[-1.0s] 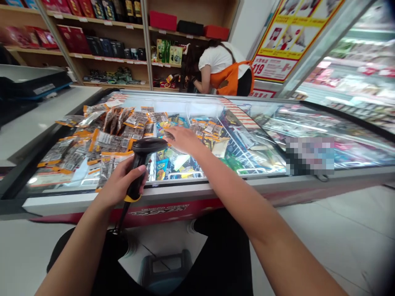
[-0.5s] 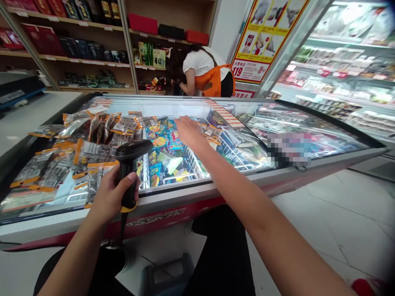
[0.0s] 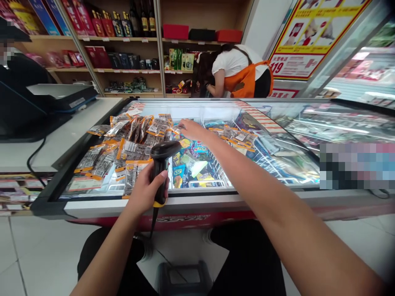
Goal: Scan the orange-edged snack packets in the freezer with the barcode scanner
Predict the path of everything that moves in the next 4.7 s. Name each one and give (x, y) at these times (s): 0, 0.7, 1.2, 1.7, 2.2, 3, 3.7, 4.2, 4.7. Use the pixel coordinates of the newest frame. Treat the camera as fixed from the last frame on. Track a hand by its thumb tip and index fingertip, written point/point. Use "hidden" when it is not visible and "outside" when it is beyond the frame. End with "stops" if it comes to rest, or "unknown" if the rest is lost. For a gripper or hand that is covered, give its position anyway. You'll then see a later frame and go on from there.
black and yellow barcode scanner: (161, 166) (167, 169) (157, 165) (154, 166) (169, 171) (157, 166) (154, 165) (158, 165) (159, 166)
orange-edged snack packet: (173, 132) (183, 138) (230, 133) hidden hidden hidden hidden hidden hidden
orange-edged snack packet: hidden hidden hidden (171, 150) (187, 143) (207, 135) hidden hidden hidden
orange-edged snack packet: hidden hidden hidden hidden hidden hidden (172, 138) (184, 146) (185, 143)
left hand: (169, 169)/(164, 175) (174, 172)/(167, 179) (162, 170)/(161, 172) (159, 170)/(159, 173) (174, 173)/(169, 178) (162, 169)/(162, 173) (159, 168)/(162, 167) (163, 169)/(162, 173) (165, 167)/(164, 171)
right hand: (183, 131)/(178, 127) (191, 141)/(184, 142) (206, 132)/(203, 133) (168, 150)/(167, 144) (193, 138)/(191, 133) (189, 142)/(188, 135) (170, 141)/(167, 138) (180, 145)/(175, 143) (182, 154)/(176, 130)

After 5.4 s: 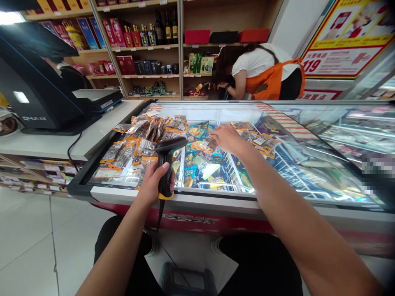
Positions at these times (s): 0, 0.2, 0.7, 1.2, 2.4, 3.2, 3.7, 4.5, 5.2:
black and yellow barcode scanner: (166, 160) (166, 160) (165, 160) (170, 163) (175, 166) (174, 166) (171, 164) (175, 166) (174, 165)
orange-edged snack packet: hidden hidden (183, 147) (195, 146) (195, 143) (195, 133) hidden hidden hidden
left hand: (169, 162)/(171, 166) (168, 162)/(170, 166) (168, 161)/(170, 165) (173, 164)/(172, 169) (179, 168)/(176, 172) (180, 169)/(176, 172) (176, 166)/(176, 169) (181, 168)/(176, 173) (180, 168)/(177, 171)
right hand: (209, 138)/(206, 140) (201, 149)/(201, 144) (182, 150)/(180, 140) (199, 151)/(193, 148) (208, 144)/(203, 148) (197, 138)/(197, 129) (193, 146)/(187, 142) (197, 144)/(201, 142) (184, 132)/(185, 131)

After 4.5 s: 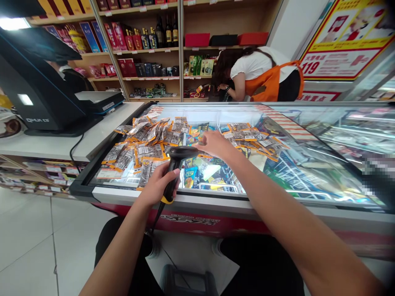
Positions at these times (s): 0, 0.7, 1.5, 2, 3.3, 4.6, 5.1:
black and yellow barcode scanner: (176, 167) (175, 166) (176, 166) (175, 166) (173, 164) (168, 161) (160, 158)
orange-edged snack packet: (180, 126) (180, 126) (194, 143) (201, 145) (209, 152) hidden hidden
left hand: (182, 168)/(177, 174) (181, 168)/(177, 172) (180, 169)/(178, 174) (180, 169)/(178, 172) (179, 167)/(178, 170) (172, 164)/(174, 165) (164, 162)/(167, 162)
right hand: (197, 145)/(202, 143) (184, 133)/(185, 132) (194, 140)/(186, 142) (199, 140)/(193, 142) (203, 139)/(193, 134) (190, 149)/(191, 148) (182, 152)/(187, 153)

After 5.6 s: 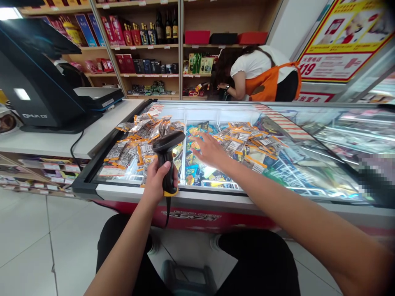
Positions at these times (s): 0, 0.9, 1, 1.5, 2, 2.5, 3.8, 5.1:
black and yellow barcode scanner: (166, 156) (166, 156) (166, 157) (165, 155) (172, 159) (177, 160) (176, 161) (161, 154)
orange-edged snack packet: hidden hidden hidden hidden (189, 142) (192, 139) (197, 138) hidden
left hand: (170, 161)/(173, 160) (170, 161)/(173, 161) (171, 161)/(172, 161) (170, 161)/(171, 162) (178, 160)/(177, 164) (183, 163)/(180, 167) (182, 163)/(180, 167) (168, 158)/(167, 160)
right hand: (192, 148)/(193, 138) (218, 148)/(218, 139) (219, 153)/(219, 143) (187, 139)/(186, 130) (186, 152)/(185, 139) (190, 150)/(190, 140) (208, 138)/(197, 139) (204, 134)/(212, 134)

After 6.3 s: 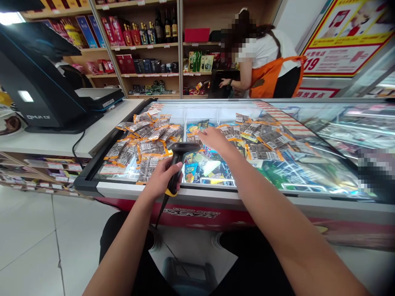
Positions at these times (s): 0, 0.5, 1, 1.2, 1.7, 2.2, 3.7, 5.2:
black and yellow barcode scanner: (178, 162) (180, 162) (159, 151) (157, 151) (168, 156) (180, 164) (173, 160) (161, 153)
orange-edged snack packet: (196, 138) (198, 136) (214, 144) hidden hidden hidden hidden hidden
orange-edged snack packet: hidden hidden hidden hidden (192, 155) (196, 141) hidden hidden
orange-edged snack packet: hidden hidden hidden hidden hidden hidden (189, 133) (215, 134)
left hand: (184, 162)/(181, 167) (185, 163)/(180, 169) (165, 154)/(166, 156) (163, 154)/(164, 155) (171, 157)/(172, 161) (185, 162)/(179, 171) (177, 161)/(178, 164) (167, 155)/(166, 159)
right hand: (198, 131)/(202, 142) (200, 128)/(200, 138) (207, 138)/(211, 138) (197, 134)/(196, 135) (187, 144)/(189, 145) (201, 135)/(200, 136) (193, 132)/(195, 130) (172, 149)/(173, 150)

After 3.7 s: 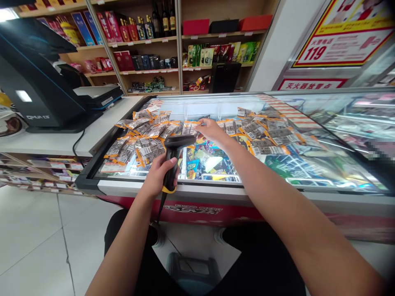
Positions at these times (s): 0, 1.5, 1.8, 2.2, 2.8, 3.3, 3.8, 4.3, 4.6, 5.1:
black and yellow barcode scanner: (173, 157) (161, 150) (174, 156) (169, 153) (163, 150) (145, 149) (153, 153) (159, 156) (153, 153) (143, 149)
orange-edged snack packet: (189, 129) (216, 129) hidden hidden hidden hidden hidden hidden hidden hidden
orange-edged snack packet: hidden (176, 142) (198, 129) (197, 131) (200, 134) (214, 136) hidden hidden hidden hidden
orange-edged snack packet: hidden hidden hidden hidden hidden (171, 129) (180, 127) (182, 127) (192, 124) hidden
left hand: (177, 157)/(179, 161) (167, 152)/(166, 156) (177, 158)/(179, 160) (174, 157)/(175, 160) (167, 156)/(171, 154) (149, 151)/(154, 151) (157, 154)/(160, 156) (162, 159)/(164, 161) (156, 154)/(159, 157) (147, 148)/(149, 154)
right hand: (194, 128)/(196, 126) (172, 146)/(174, 147) (199, 117)/(200, 119) (199, 118)/(200, 120) (203, 122)/(201, 123) (173, 128)/(180, 131) (184, 122)/(188, 122) (184, 119)/(192, 119) (196, 114)/(203, 115) (173, 123)/(179, 123)

